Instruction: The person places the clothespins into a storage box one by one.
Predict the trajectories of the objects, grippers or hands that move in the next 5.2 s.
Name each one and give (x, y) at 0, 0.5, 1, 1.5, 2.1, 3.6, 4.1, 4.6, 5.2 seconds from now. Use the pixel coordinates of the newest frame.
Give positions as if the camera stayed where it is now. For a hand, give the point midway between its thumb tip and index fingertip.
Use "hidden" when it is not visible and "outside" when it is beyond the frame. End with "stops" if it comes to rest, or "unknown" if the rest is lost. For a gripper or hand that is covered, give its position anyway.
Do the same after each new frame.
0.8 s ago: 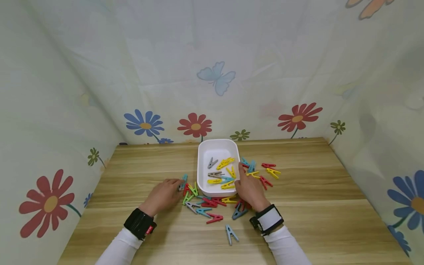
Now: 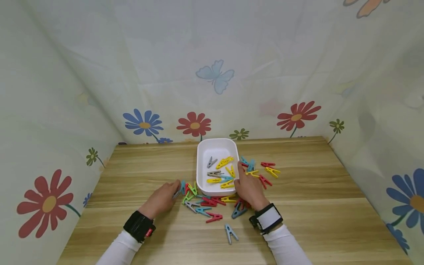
gray clothespin: (177, 193) (177, 180) (199, 159) (211, 157) (220, 173) stops
blue clothespin: (182, 188) (182, 188) (182, 188) hidden hidden (182, 186) (179, 194) (181, 167) (209, 144)
left hand: (181, 191) (186, 180) (208, 161) (220, 156) (217, 158) (189, 194) (183, 197) (187, 172) (212, 152)

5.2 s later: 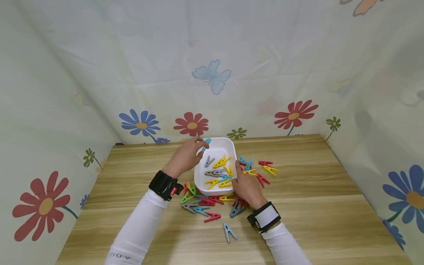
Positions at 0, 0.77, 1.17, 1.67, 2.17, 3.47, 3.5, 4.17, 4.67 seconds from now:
blue clothespin: (206, 144) (214, 153) stops
green clothespin: (187, 198) (187, 198) (187, 198) (187, 198) (187, 198) (182, 202) (182, 202) (181, 172) (205, 158)
left hand: (209, 152) (220, 146) (216, 148) (201, 159) (193, 190) (187, 202) (186, 201) (189, 173) (209, 159)

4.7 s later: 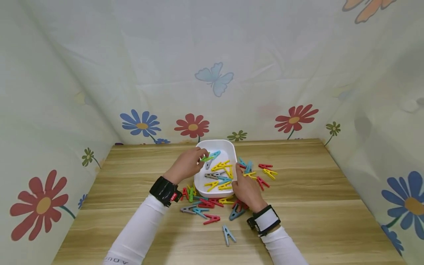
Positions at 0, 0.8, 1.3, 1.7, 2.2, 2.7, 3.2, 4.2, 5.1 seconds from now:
red clothespin: (185, 194) (185, 194) (185, 194) (185, 194) (184, 195) (182, 196) (180, 194) (208, 159) (215, 157)
gray clothespin: (187, 210) (187, 210) (187, 210) (187, 210) (187, 210) (187, 210) (184, 198) (181, 204) (181, 204)
left hand: (210, 160) (216, 154) (205, 169) (192, 189) (191, 206) (188, 205) (189, 195) (215, 162) (215, 162)

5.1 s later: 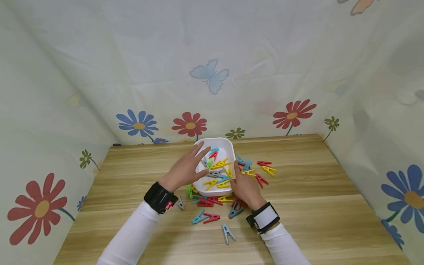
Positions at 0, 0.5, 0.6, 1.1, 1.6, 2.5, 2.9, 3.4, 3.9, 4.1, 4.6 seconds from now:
gray clothespin: (180, 203) (180, 203) (180, 203) (181, 208) (179, 192) (212, 146) (226, 166) stops
left hand: (212, 160) (191, 176) (188, 182) (184, 205) (182, 191) (214, 148) (225, 143) (215, 156) (206, 194) (208, 209) (206, 221)

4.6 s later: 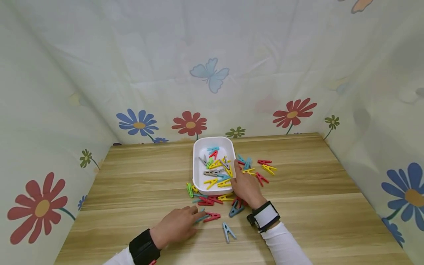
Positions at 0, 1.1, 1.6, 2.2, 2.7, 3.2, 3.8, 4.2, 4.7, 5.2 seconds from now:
blue clothespin: (201, 216) (201, 161) (213, 143) (222, 152) stops
red clothespin: (213, 216) (213, 216) (213, 216) (213, 216) (213, 216) (213, 216) (209, 221) (209, 214) (209, 165) (214, 141)
left hand: (206, 220) (206, 162) (218, 145) (219, 146) (215, 175) (219, 220) (213, 231) (211, 225) (215, 175) (221, 145)

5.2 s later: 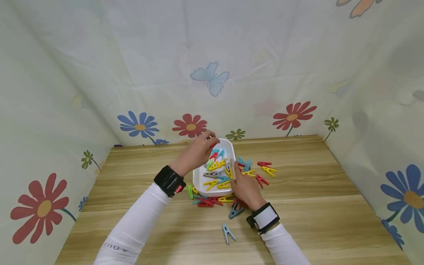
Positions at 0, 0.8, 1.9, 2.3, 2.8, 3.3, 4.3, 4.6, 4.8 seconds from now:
red clothespin: (214, 143) (225, 167) stops
light blue clothespin: (228, 234) (228, 234) (228, 234) (224, 239) (226, 222) (215, 162) (221, 176) stops
left hand: (220, 147) (221, 145) (233, 238) (232, 245) (230, 230) (220, 165) (221, 147) (215, 151) (211, 162)

